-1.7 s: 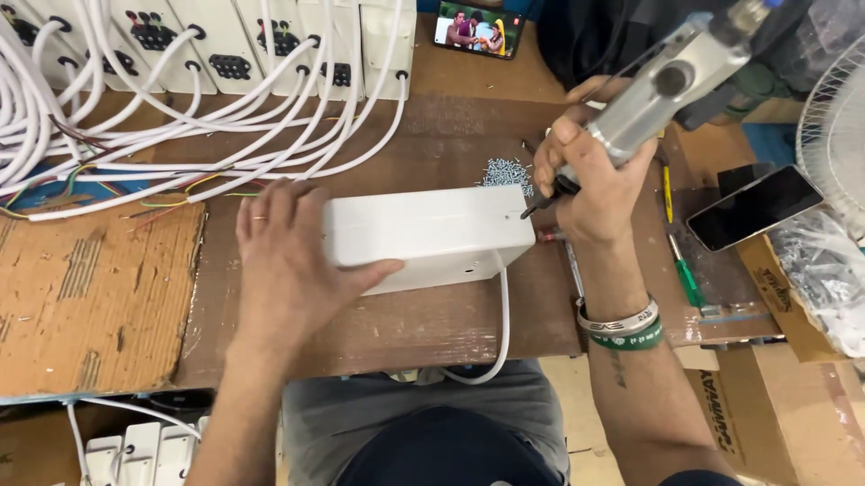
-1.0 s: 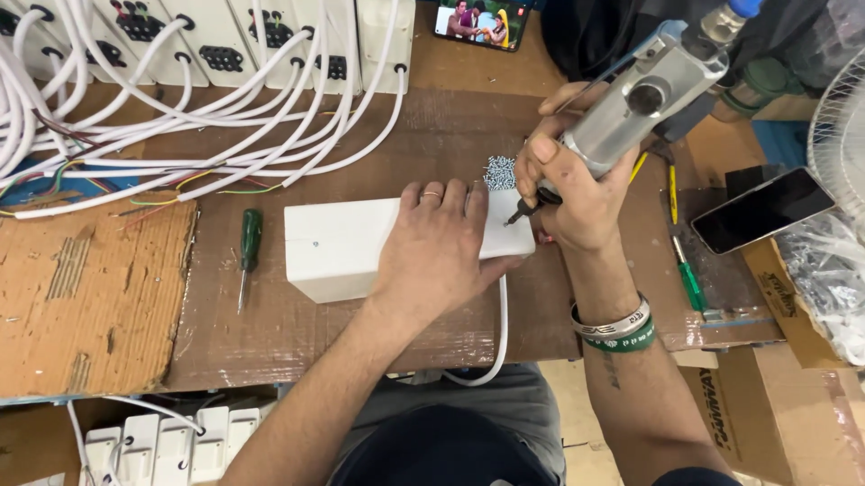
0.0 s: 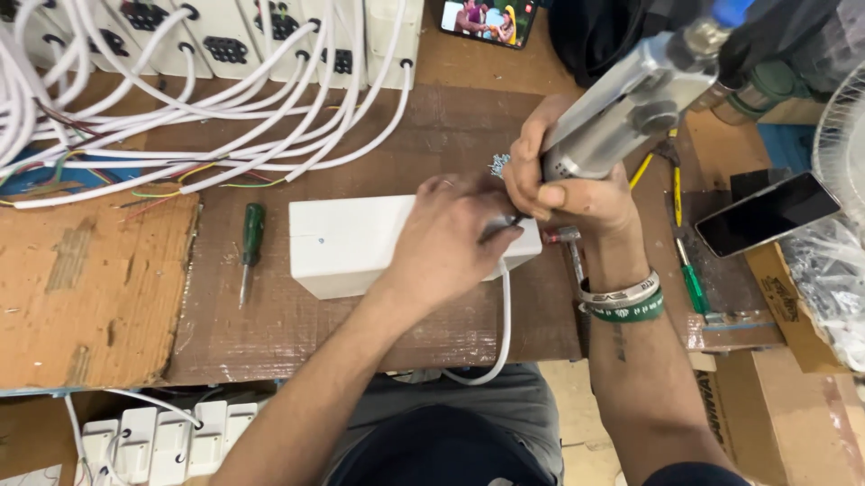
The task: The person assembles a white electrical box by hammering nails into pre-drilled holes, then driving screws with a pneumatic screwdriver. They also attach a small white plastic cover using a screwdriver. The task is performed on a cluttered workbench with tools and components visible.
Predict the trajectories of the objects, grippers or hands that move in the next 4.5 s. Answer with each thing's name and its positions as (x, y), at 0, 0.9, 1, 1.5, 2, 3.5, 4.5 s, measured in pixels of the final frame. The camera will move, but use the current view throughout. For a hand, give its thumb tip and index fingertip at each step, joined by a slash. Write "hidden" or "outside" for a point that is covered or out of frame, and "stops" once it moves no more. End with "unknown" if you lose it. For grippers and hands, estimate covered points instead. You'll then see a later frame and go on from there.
silver pneumatic screwdriver: (622, 115) (610, 134) (611, 134) (619, 130) (623, 134) (646, 277) (643, 283)
left hand: (510, 235)/(511, 221) (518, 263)/(498, 200) (517, 263)/(496, 200) (521, 264)/(495, 199) (518, 263)/(498, 197) (239, 298)/(231, 261) unknown
right hand: (543, 194)/(533, 150) (525, 214)/(530, 168) (523, 210)/(525, 159) (527, 206)/(535, 172) (533, 202)/(544, 155) (642, 306)/(677, 292) (593, 271)/(631, 231)

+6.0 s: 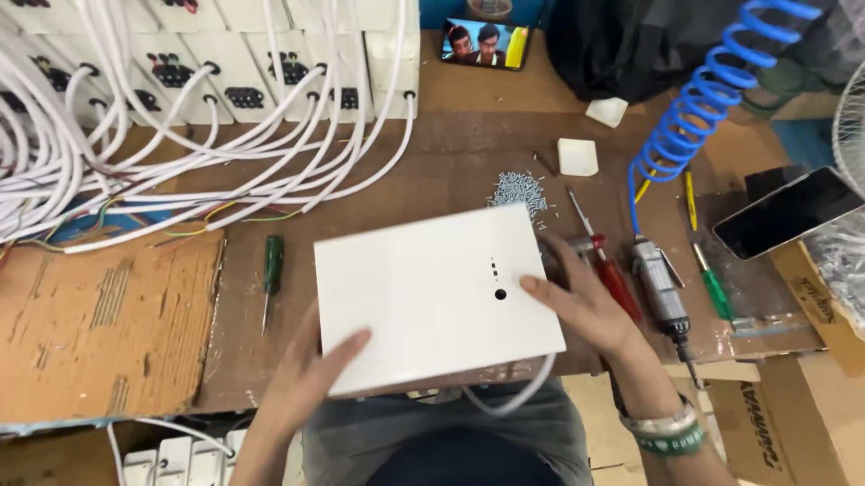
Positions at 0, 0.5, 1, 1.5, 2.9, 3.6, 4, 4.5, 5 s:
white electrical box with cable: (438, 298) (435, 307) (430, 271) (434, 269) (472, 261) (452, 245) (433, 213) (417, 220) (455, 262)
left hand: (362, 332)/(337, 297) (337, 309)/(340, 335) (319, 272)/(333, 330) (315, 270)/(329, 343) (366, 282)/(367, 230) (339, 255)/(348, 191) (433, 384)/(399, 295) (514, 414)/(459, 321) (406, 301)/(343, 193)
right hand: (528, 283)/(536, 241) (563, 275)/(531, 289) (550, 267)/(523, 299) (534, 300)/(532, 261) (488, 322)/(515, 280) (508, 279)/(504, 232) (470, 178)/(449, 159) (451, 297)/(449, 169) (516, 344)/(497, 211)

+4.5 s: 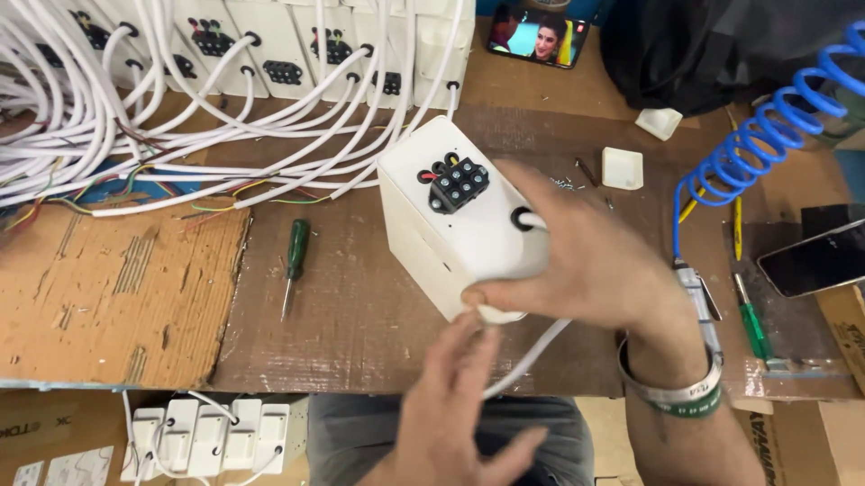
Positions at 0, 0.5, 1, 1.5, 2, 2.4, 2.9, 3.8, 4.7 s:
white electrical box with cable: (457, 220) (493, 268) (438, 282) (397, 266) (401, 265) (401, 258) stops
small white plastic cover: (622, 169) (622, 169) (622, 169) (622, 169) (614, 160) (613, 222) (618, 363) (582, 196) (565, 217)
left hand: (542, 428)/(493, 328) (441, 303)/(384, 186) (463, 328)/(484, 222) (462, 316)/(475, 225) (475, 322)/(467, 225) (514, 322)/(490, 209) (566, 417)/(612, 322) (540, 252)/(547, 183) (536, 262)/(545, 190)
right hand: (486, 303)/(493, 169) (549, 356)/(541, 217) (542, 366)/(586, 293) (487, 339)/(516, 271) (590, 171)/(608, 166) (641, 229)/(629, 223) (580, 341)/(568, 341) (555, 230)/(562, 227) (565, 229)/(575, 233)

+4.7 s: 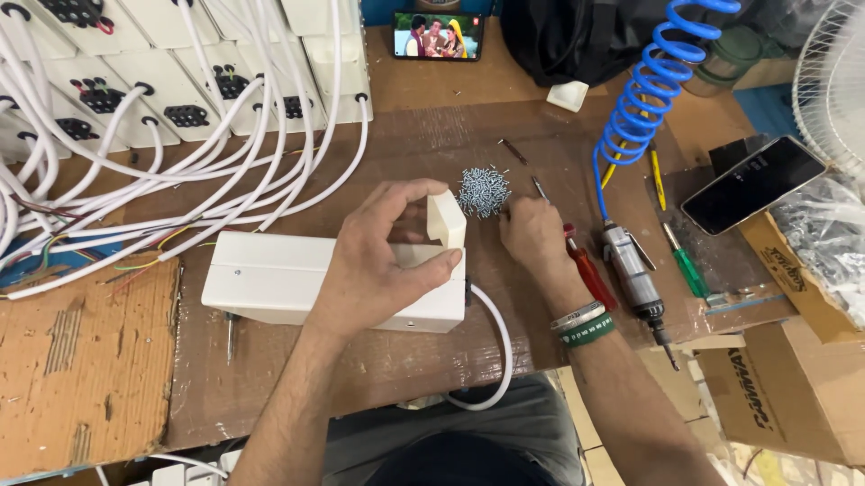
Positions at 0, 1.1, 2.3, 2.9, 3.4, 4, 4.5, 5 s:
small white plastic cover: (446, 220) (445, 219) (464, 236) (421, 216) (412, 220) (409, 234) (399, 228) (374, 233)
red-handled screwdriver: (578, 257) (578, 257) (578, 257) (578, 257) (578, 257) (575, 237) (568, 237) (522, 276)
small silver screw: hidden (497, 214) (477, 224) (443, 223) (436, 220) (440, 223) (428, 210) (416, 198)
left hand: (453, 263)/(445, 192) (433, 280)/(436, 180) (442, 306)/(457, 208) (439, 238)/(440, 224) (431, 230)/(432, 222) (430, 230)/(432, 227) (416, 208)/(420, 207) (403, 202)/(409, 199)
right hand: (506, 218)/(517, 220) (510, 228)/(507, 211) (483, 236)/(481, 228) (446, 246)/(447, 237) (485, 247)/(499, 225) (580, 263)/(591, 250) (575, 267)/(573, 247) (550, 315)/(552, 280)

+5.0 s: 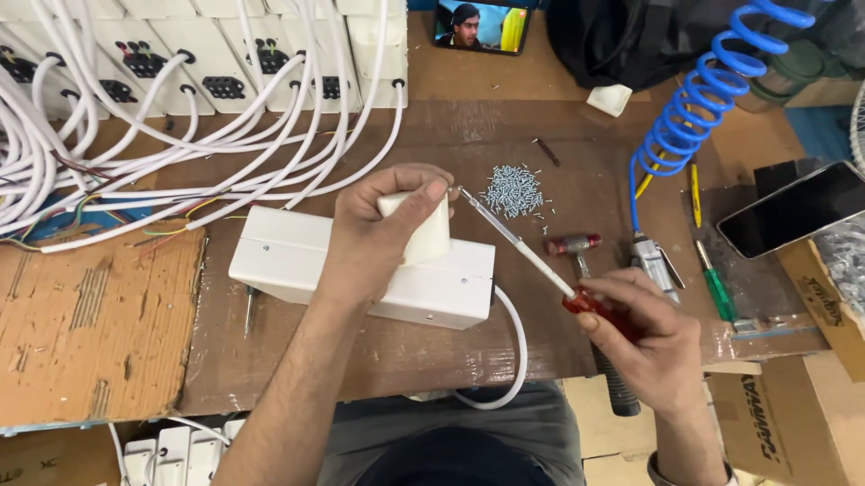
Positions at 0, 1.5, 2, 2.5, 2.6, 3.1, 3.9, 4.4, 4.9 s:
small white plastic cover: (419, 225) (418, 225) (418, 224) (416, 218) (417, 219) (402, 221) (376, 229) (399, 247) (345, 220)
red-handled screwdriver: (554, 279) (549, 282) (539, 287) (522, 283) (516, 282) (528, 254) (581, 265) (586, 265) (578, 276)
small silver screw: (453, 189) (445, 192) (444, 194) (433, 182) (433, 181) (451, 119) (479, 154) (486, 147) (470, 165)
left hand: (439, 193)/(445, 190) (434, 190)/(440, 183) (437, 192)/(442, 189) (428, 182)/(430, 181) (426, 181)/(430, 173) (397, 192)/(412, 159) (398, 258)/(397, 165) (405, 277)/(415, 206) (310, 209)/(376, 196)
right hand: (577, 322)/(582, 286) (570, 325)/(580, 290) (575, 319)/(570, 294) (557, 313)/(545, 292) (557, 309)/(536, 288) (557, 308)/(548, 273) (613, 323)/(610, 280) (615, 318)/(611, 278) (614, 335)/(610, 289)

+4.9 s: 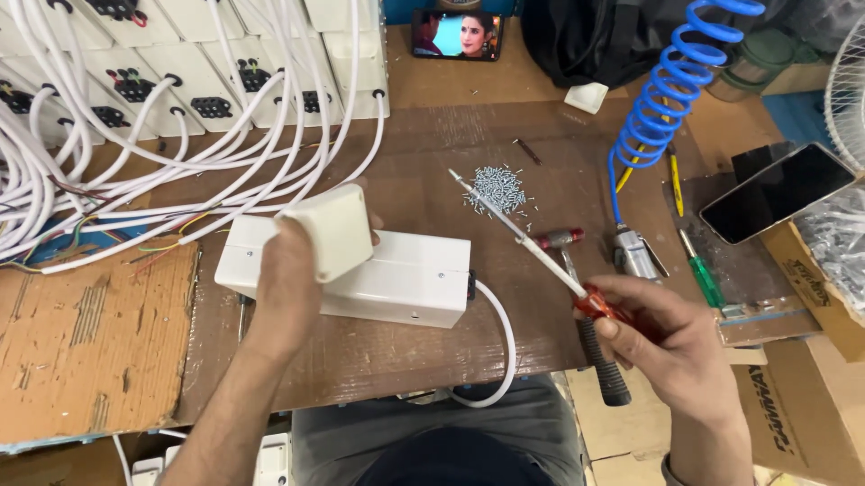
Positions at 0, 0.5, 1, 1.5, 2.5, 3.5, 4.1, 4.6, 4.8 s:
small white plastic cover: (331, 232) (355, 242) (390, 248) (462, 307) (485, 296) (472, 294) (461, 304) stops
red-handled screwdriver: (561, 275) (527, 305) (540, 303) (600, 323) (605, 303) (579, 301) (576, 327) stops
small silver screw: (453, 174) (396, 222) (425, 235) (487, 288) (496, 279) hidden hidden hidden hidden
left hand: (296, 223)/(362, 208) (303, 224)/(384, 201) (379, 284)/(404, 216) (452, 367)/(474, 275) (471, 325)/(479, 274) (472, 323)/(472, 259) (460, 329)/(465, 270) (466, 326)/(470, 267) (467, 326)/(472, 268)
right hand: (601, 332)/(594, 287) (574, 360)/(563, 311) (581, 358)/(576, 305) (641, 365)/(634, 315) (646, 336)/(633, 293) (613, 318)/(606, 308) (610, 348)/(601, 342) (608, 340)/(604, 342) (609, 356)/(612, 334)

